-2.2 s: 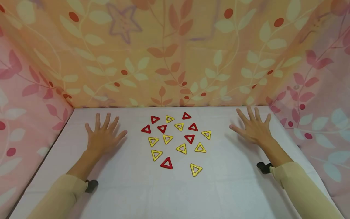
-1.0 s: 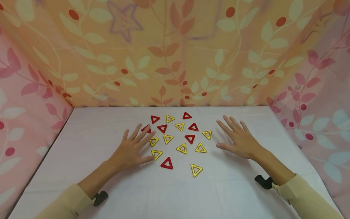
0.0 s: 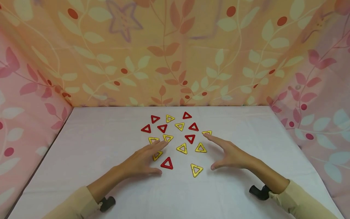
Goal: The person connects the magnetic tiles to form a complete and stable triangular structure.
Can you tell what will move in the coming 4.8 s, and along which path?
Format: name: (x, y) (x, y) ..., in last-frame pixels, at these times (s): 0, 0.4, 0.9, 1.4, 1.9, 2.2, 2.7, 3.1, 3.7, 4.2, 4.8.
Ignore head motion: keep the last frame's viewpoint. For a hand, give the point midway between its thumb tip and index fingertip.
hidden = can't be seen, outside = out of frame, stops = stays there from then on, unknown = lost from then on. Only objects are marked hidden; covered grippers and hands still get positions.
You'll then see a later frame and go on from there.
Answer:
red triangular magnetic tile: (167, 164) (167, 164) (167, 164) (167, 164) (168, 163) (169, 163) (171, 164) (174, 165) (177, 165) (179, 165) (181, 166)
yellow triangular magnetic tile with red back: (196, 170) (196, 170) (196, 170) (196, 170) (195, 170) (195, 169) (194, 167) (192, 166) (191, 165) stops
left hand: (164, 159) (166, 162) (166, 162) (167, 159) (169, 158) (170, 158) (172, 159) (176, 159) (179, 160) (181, 160) (182, 160)
right hand: (206, 152) (203, 159) (199, 166) (197, 166) (194, 169) (192, 169) (191, 168) (190, 167) (189, 166) stops

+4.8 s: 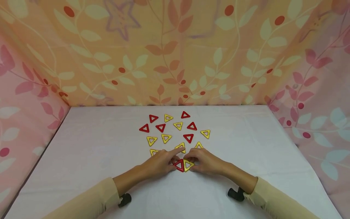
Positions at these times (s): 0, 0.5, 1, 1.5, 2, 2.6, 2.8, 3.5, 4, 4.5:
left hand: (181, 160) (181, 160) (181, 160) (181, 160) (181, 158) (181, 158) (180, 158) (166, 148) (153, 145) (155, 146)

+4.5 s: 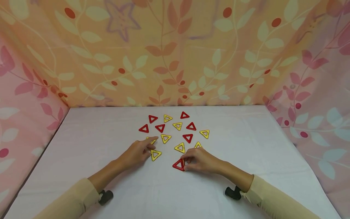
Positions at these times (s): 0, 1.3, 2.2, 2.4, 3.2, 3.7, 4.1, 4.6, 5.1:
yellow triangular magnetic tile with red back: (155, 155) (167, 157) (171, 158) (171, 158) (174, 160) (174, 159) stops
left hand: (154, 147) (166, 150) (170, 151) (171, 151) (173, 152) (173, 153) stops

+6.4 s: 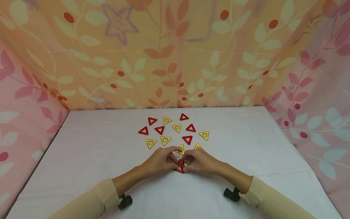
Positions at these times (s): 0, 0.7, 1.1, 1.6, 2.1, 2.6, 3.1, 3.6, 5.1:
yellow triangular magnetic tile with red back: (178, 164) (178, 163) (180, 162) (183, 163) (187, 162) stops
yellow triangular magnetic tile with red back: (180, 150) (180, 150) (180, 150) (180, 150) (180, 150) (180, 150) (180, 150) (180, 150) (170, 160)
left hand: (179, 160) (176, 161) (177, 160) (181, 163) (183, 164) (182, 154) (183, 146) (183, 145) (171, 156)

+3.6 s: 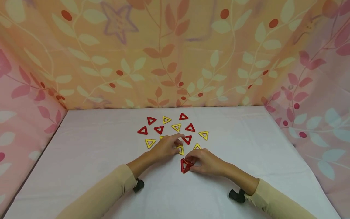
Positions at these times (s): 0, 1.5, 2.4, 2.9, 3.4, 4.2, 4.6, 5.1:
yellow triangular magnetic tile with red back: (180, 150) (170, 160) (173, 164) (174, 165) (176, 165) (177, 165) stops
left hand: (183, 145) (170, 156) (174, 161) (175, 162) (175, 162) (177, 161) (178, 159) (180, 160)

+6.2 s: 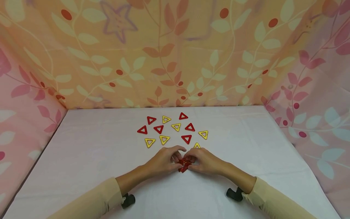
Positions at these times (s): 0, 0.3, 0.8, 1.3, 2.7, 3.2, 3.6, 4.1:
yellow triangular magnetic tile: (164, 140) (164, 140) (164, 140) (164, 140) (165, 140) (166, 140) (169, 142) (171, 143)
left hand: (184, 160) (183, 161) (183, 161) (181, 160) (164, 136) (165, 137) (168, 138) (171, 139)
right hand: (184, 165) (184, 165) (183, 165) (185, 164) (189, 139) (187, 140) (185, 141) (183, 142)

